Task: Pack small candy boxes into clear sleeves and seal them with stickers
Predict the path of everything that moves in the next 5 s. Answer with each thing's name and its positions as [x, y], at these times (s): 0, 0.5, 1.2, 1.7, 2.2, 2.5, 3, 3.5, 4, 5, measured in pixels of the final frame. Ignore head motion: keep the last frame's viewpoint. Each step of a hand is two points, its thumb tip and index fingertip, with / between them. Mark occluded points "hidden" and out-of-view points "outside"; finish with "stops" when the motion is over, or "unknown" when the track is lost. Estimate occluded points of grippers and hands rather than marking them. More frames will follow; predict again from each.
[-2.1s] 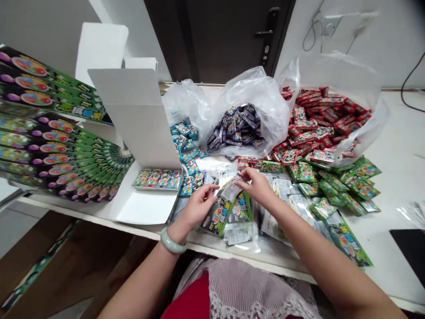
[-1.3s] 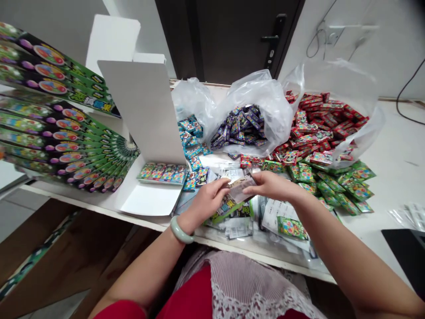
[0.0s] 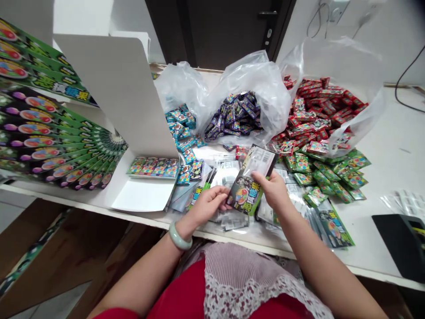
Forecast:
green and black printed clear sleeve: [252, 180] [235, 174] [233, 197] [234, 199] [245, 212] [245, 214] [244, 219] [242, 220] [239, 224] [252, 220]
left hand: [231, 197]/[234, 194] [230, 188]/[229, 190] [227, 173]/[228, 171] [227, 178]/[225, 175] [236, 189]/[231, 172] [235, 196]/[235, 181] [238, 185]/[237, 178] [241, 188]/[237, 187] [236, 200]/[236, 198] [240, 194]/[242, 195]
right hand: [252, 172]/[253, 169] [246, 179]/[240, 177] [241, 199]/[248, 203] [243, 212]/[247, 206] [261, 200]/[268, 179] [260, 199]/[265, 181] [261, 191]/[260, 183] [251, 189]/[254, 190] [257, 204]/[254, 204] [304, 203]/[301, 204]

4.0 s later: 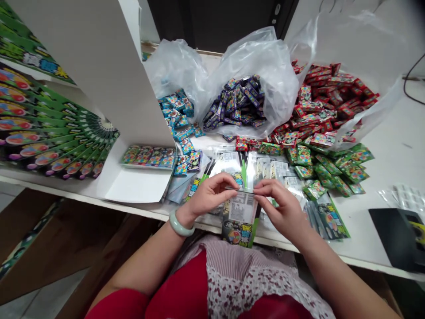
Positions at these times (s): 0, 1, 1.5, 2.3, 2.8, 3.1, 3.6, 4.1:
green and black printed clear sleeve: [240, 218] [253, 213] [253, 212] [245, 216] [243, 217] [247, 215] [223, 178] [222, 175]
left hand: [237, 193]/[237, 191] [241, 186]/[244, 188] [243, 187]/[245, 187] [249, 191]/[248, 190] [252, 192]/[245, 189] [249, 190]/[244, 185] [209, 151]/[204, 144] [201, 176]/[200, 160]
right hand: [260, 197]/[256, 198] [305, 197]/[302, 197] [308, 199]/[308, 201] [250, 186]/[257, 191] [250, 186]/[255, 190] [246, 186]/[253, 183] [302, 162]/[297, 161] [321, 176]/[319, 170]

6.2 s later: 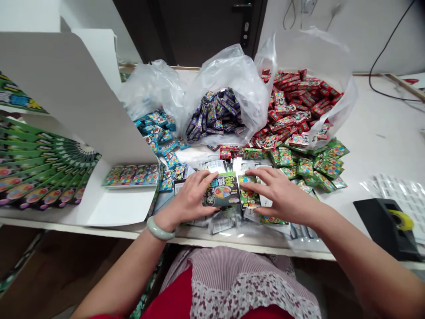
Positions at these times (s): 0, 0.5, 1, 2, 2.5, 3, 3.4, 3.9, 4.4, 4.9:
green and black printed clear sleeve: [220, 190] [224, 195] [217, 188] [210, 182] [213, 186] [220, 189] [217, 189] [200, 193] [192, 190] [196, 190]
red candy box: hidden hidden hidden [273, 156] [263, 165] [246, 185] [233, 182] hidden hidden hidden
purple candy box: hidden hidden hidden hidden hidden hidden hidden [220, 127] [217, 136] [244, 169]
left hand: [217, 207]/[220, 173] [220, 216]/[224, 180] [217, 203]/[216, 172] [213, 198]/[209, 167] [212, 201]/[210, 170] [219, 208]/[219, 173] [215, 211]/[211, 175] [198, 215]/[190, 177] [191, 210]/[182, 174] [197, 206]/[191, 175]
right hand: [256, 205]/[241, 187] [257, 205]/[242, 188] [237, 193]/[228, 175] [268, 164]/[267, 152] [262, 176]/[261, 157] [250, 200]/[238, 179] [236, 196]/[231, 177] [217, 129]/[219, 124] [218, 141]/[215, 135] [252, 168]/[249, 167]

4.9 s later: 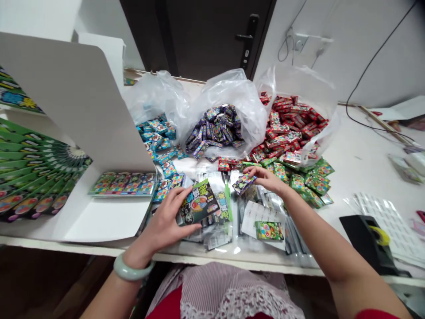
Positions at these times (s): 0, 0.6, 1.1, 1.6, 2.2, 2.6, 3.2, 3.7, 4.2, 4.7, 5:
green and black printed clear sleeve: [197, 203] [210, 201] [214, 204] [215, 204] [188, 213] [175, 211] [177, 202] [201, 205] [214, 211] [216, 204] [227, 232]
purple candy box: [244, 183] [251, 176] [240, 204] [232, 196] hidden hidden hidden hidden hidden hidden hidden
blue candy box: hidden hidden hidden hidden [170, 166] [176, 165] [216, 194] [236, 187] [243, 207] [229, 194] [225, 199]
left hand: [197, 220]/[194, 187] [208, 218]/[209, 184] [208, 223]/[210, 188] [211, 225]/[211, 189] [188, 250]/[179, 196] [178, 244]/[169, 196] [182, 223]/[172, 189] [199, 227]/[195, 190] [211, 234]/[212, 194] [217, 229]/[207, 192] [219, 222]/[211, 195]
right hand: [251, 182]/[248, 181] [249, 187]/[251, 169] [249, 217]/[233, 199] [236, 211]/[227, 181] [168, 171]/[173, 168] [174, 164]/[177, 165] [228, 191]/[219, 184] [237, 201]/[232, 176] [250, 218]/[231, 202] [231, 213]/[229, 191] [238, 208]/[233, 202]

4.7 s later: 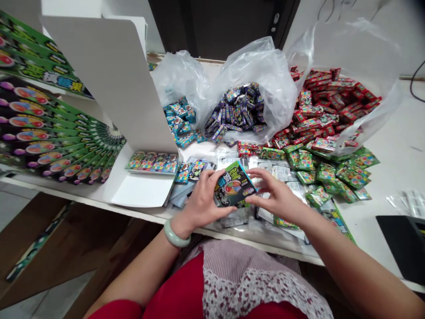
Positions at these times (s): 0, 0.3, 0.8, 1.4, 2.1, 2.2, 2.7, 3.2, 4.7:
green and black printed clear sleeve: [234, 186] [244, 213] [247, 222] [249, 228] [247, 229] [247, 226] [248, 221] [249, 220] [249, 225]
blue candy box: [248, 177] [243, 182] [248, 192] [253, 199] [249, 203] [249, 199] hidden hidden hidden
left hand: [234, 209]/[225, 173] [236, 203]/[229, 177] [238, 208]/[240, 188] [247, 199]/[245, 197] [241, 206]/[244, 199] [242, 204]/[246, 197] [241, 197]/[244, 194] [240, 195]/[243, 192] [252, 217]/[252, 203]
right hand: [249, 195]/[248, 175] [257, 192]/[252, 185] [264, 201]/[261, 195] [261, 203]/[264, 202] [264, 208]/[260, 209] [263, 207]/[260, 205] [295, 194]/[289, 191] [300, 203]/[300, 206] [251, 197]/[255, 199]

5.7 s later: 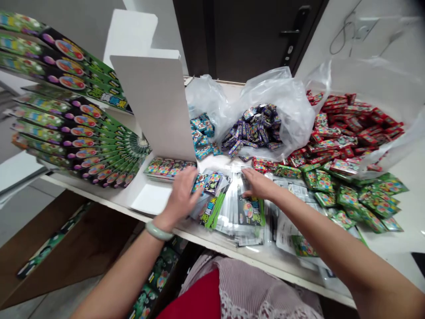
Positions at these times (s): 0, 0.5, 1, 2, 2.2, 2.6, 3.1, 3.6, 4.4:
second green and black printed clear sleeve: [250, 204] [250, 214] [251, 206] [258, 203] [257, 200] [260, 203] [251, 208] [254, 218] [268, 244]
left hand: [201, 189]/[201, 173] [243, 227]/[241, 200] [240, 202]/[246, 193] [252, 191]/[254, 190] [252, 198]/[253, 193] [253, 212]/[253, 209] [247, 191]/[243, 190] [248, 196]/[245, 191] [260, 214]/[262, 202]
right hand: [244, 195]/[241, 173] [243, 203]/[248, 186] [263, 193]/[262, 192] [270, 210]/[259, 200] [269, 203]/[268, 203] [269, 199]/[272, 200] [263, 226]/[269, 227] [264, 241]/[271, 242] [289, 223]/[286, 211]

